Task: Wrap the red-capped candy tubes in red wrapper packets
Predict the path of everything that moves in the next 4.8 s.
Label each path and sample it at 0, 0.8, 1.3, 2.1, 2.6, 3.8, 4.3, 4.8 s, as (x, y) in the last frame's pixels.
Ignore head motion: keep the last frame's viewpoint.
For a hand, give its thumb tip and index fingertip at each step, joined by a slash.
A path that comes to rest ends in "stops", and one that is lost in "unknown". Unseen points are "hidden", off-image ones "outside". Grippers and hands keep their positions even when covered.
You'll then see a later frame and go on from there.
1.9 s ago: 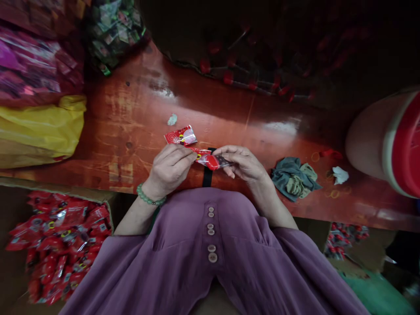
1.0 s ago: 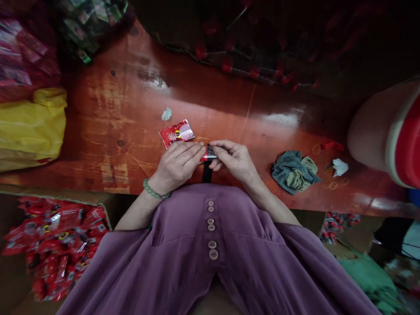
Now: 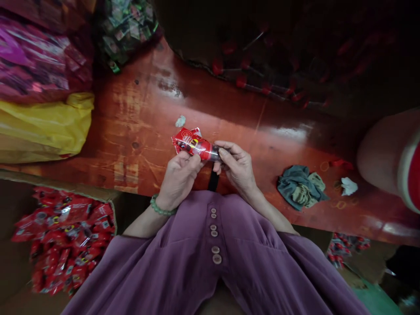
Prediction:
red-capped candy tube: (211, 152) (218, 146) (222, 141) (229, 151) (229, 157) (223, 154) (248, 164) (257, 174)
red wrapper packet: (194, 144) (199, 131) (201, 130) (208, 137) (211, 145) (213, 140) (241, 151) (245, 160)
left hand: (199, 155)/(202, 158) (212, 139)/(215, 142) (208, 122)/(214, 142) (213, 137)/(215, 145) (219, 141)/(217, 152) (230, 152)/(219, 150) (252, 169)/(240, 166) (267, 174)/(251, 165)
right hand: (219, 150)/(213, 144) (214, 149)/(220, 143) (218, 143)/(221, 135) (223, 151)/(223, 138) (224, 155)/(225, 145) (220, 162)/(220, 142) (240, 166)/(245, 149) (254, 181)/(252, 163)

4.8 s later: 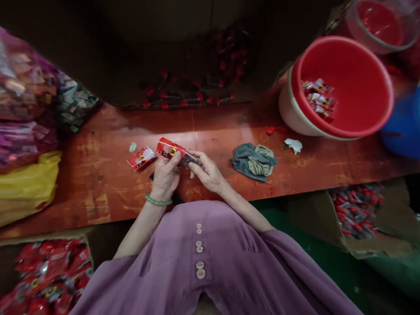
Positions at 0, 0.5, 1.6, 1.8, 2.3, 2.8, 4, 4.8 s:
red-capped candy tube: (188, 157) (192, 162) (173, 160) (168, 162) (160, 166) (91, 215) hidden hidden
red wrapper packet: (171, 150) (174, 154) (156, 161) (154, 162) (151, 166) (86, 216) hidden hidden
red-capped candy tube: hidden hidden hidden hidden hidden hidden (177, 103) (164, 175)
left hand: (183, 151)/(181, 153) (182, 160)/(186, 159) (165, 161)/(167, 164) (162, 161)/(167, 167) (153, 167)/(164, 170) (102, 211)/(109, 204) (143, 157)/(146, 157) (140, 153)/(143, 155)
right hand: (190, 164)/(185, 153) (194, 165)/(196, 159) (173, 165)/(176, 160) (168, 165)/(171, 161) (166, 171)/(163, 161) (143, 192)/(141, 182) (172, 110)/(169, 101) (161, 173)/(157, 168)

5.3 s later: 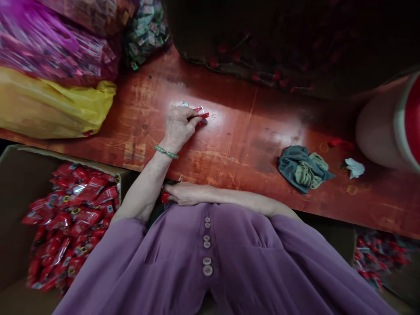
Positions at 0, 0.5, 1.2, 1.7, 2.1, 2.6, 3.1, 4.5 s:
red-capped candy tube: (168, 199) (218, 147) (226, 140) (223, 142) (224, 148) (221, 131) (219, 132) (219, 137)
red wrapper packet: (200, 114) (196, 110) (209, 136) (212, 140) (216, 146) (203, 124) (197, 128) (200, 132)
stack of red wrapper packets: (199, 116) (196, 112) (189, 108) stops
left hand: (201, 115)/(200, 119) (201, 118)/(201, 121) (207, 138)/(210, 140) (210, 146)/(215, 140) (215, 148)/(220, 147) (198, 126)/(209, 132) (206, 123)/(207, 126) (213, 131)/(209, 134)
right hand: (167, 199)/(166, 198) (220, 141)/(213, 131) (219, 129)/(213, 132) (218, 129)/(215, 137) (216, 135)/(215, 139) (216, 127)/(215, 127) (215, 133)/(214, 124) (208, 144)/(208, 129)

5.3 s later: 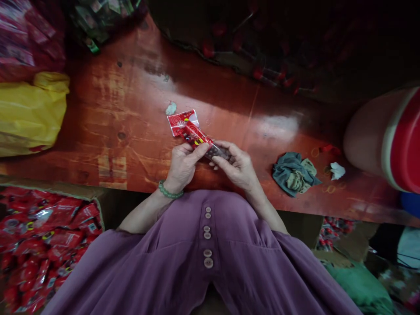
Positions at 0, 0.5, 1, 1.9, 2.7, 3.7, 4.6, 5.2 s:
red-capped candy tube: (216, 151) (212, 146) (214, 142) (209, 140) (212, 134) (216, 127) (218, 130) (213, 133)
red wrapper packet: (196, 136) (198, 126) (196, 123) (190, 118) (191, 108) (203, 104) (206, 114) (204, 126)
left hand: (209, 143)/(208, 146) (210, 140)/(207, 138) (209, 136)/(204, 135) (202, 131)/(200, 132) (204, 117)/(202, 118) (218, 118)/(212, 123) (223, 120)/(218, 121) (222, 134)/(216, 139)
right hand: (214, 158)/(211, 143) (208, 156)/(208, 138) (208, 149)/(207, 132) (205, 148)/(200, 138) (203, 143)/(203, 127) (214, 134)/(205, 121) (220, 139)/(214, 122) (218, 145)/(218, 136)

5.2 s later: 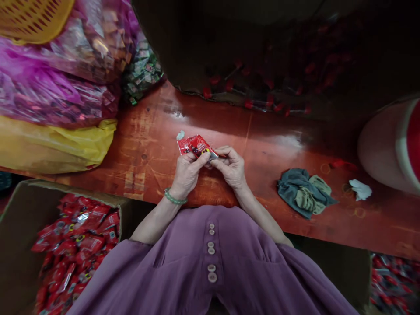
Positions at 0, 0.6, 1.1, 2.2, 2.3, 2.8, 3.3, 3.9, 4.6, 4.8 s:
red-capped candy tube: (207, 152) (167, 174) hidden hidden hidden hidden hidden hidden hidden hidden
red wrapper packet: (200, 147) (164, 172) hidden hidden hidden hidden hidden hidden hidden hidden
red-capped candy tube: (216, 92) (216, 92) (216, 92) (212, 94) (214, 97) (229, 150) (229, 164) (219, 162) (224, 175) (222, 175)
red wrapper packet: hidden hidden hidden (189, 138) (191, 138) (196, 140) (193, 140) (189, 141) (201, 167) (206, 172)
stack of red wrapper packets: (187, 145) (187, 145) (188, 146) (190, 139) (191, 140) (197, 143) (194, 143) (190, 144) stops
left hand: (212, 153)/(211, 157) (175, 181)/(176, 173) (98, 208)/(69, 190) (191, 145)/(193, 148) (191, 144)/(191, 148) (195, 145)/(195, 146) (192, 147)/(190, 151) (195, 153)/(192, 157) (200, 173)/(206, 174) (200, 174)/(207, 174)
right hand: (211, 161)/(213, 154) (194, 178)/(197, 170) (200, 155)/(195, 144) (208, 99)/(207, 91) (209, 101)/(208, 96) (232, 141)/(225, 137) (229, 159)/(224, 153) (221, 160)/(215, 153) (220, 171)/(208, 163) (218, 171)/(208, 166)

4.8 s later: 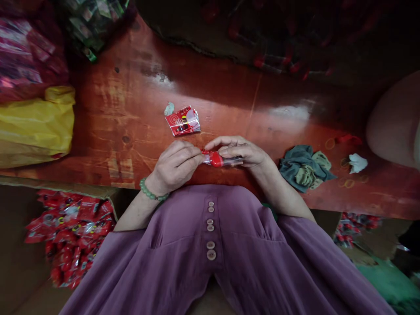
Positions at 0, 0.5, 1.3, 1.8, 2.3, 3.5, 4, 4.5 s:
red-capped candy tube: (226, 160) (224, 162) (206, 154) (204, 142) (206, 126) (212, 132) (177, 147) hidden
red wrapper packet: (206, 157) (209, 161) (180, 138) (175, 124) (182, 100) (196, 120) (171, 143) hidden
left hand: (199, 160)/(207, 161) (205, 162)/(216, 158) (201, 142)/(201, 141) (197, 129)/(197, 134) (195, 119)/(195, 127) (208, 131)/(206, 138) (183, 155)/(183, 150) (69, 210)/(51, 214)
right hand: (220, 155)/(207, 150) (219, 155)/(214, 151) (216, 143)/(202, 140) (209, 149)/(206, 137) (206, 140)/(204, 131) (210, 141)/(208, 124) (191, 161)/(188, 148) (191, 131)/(186, 123)

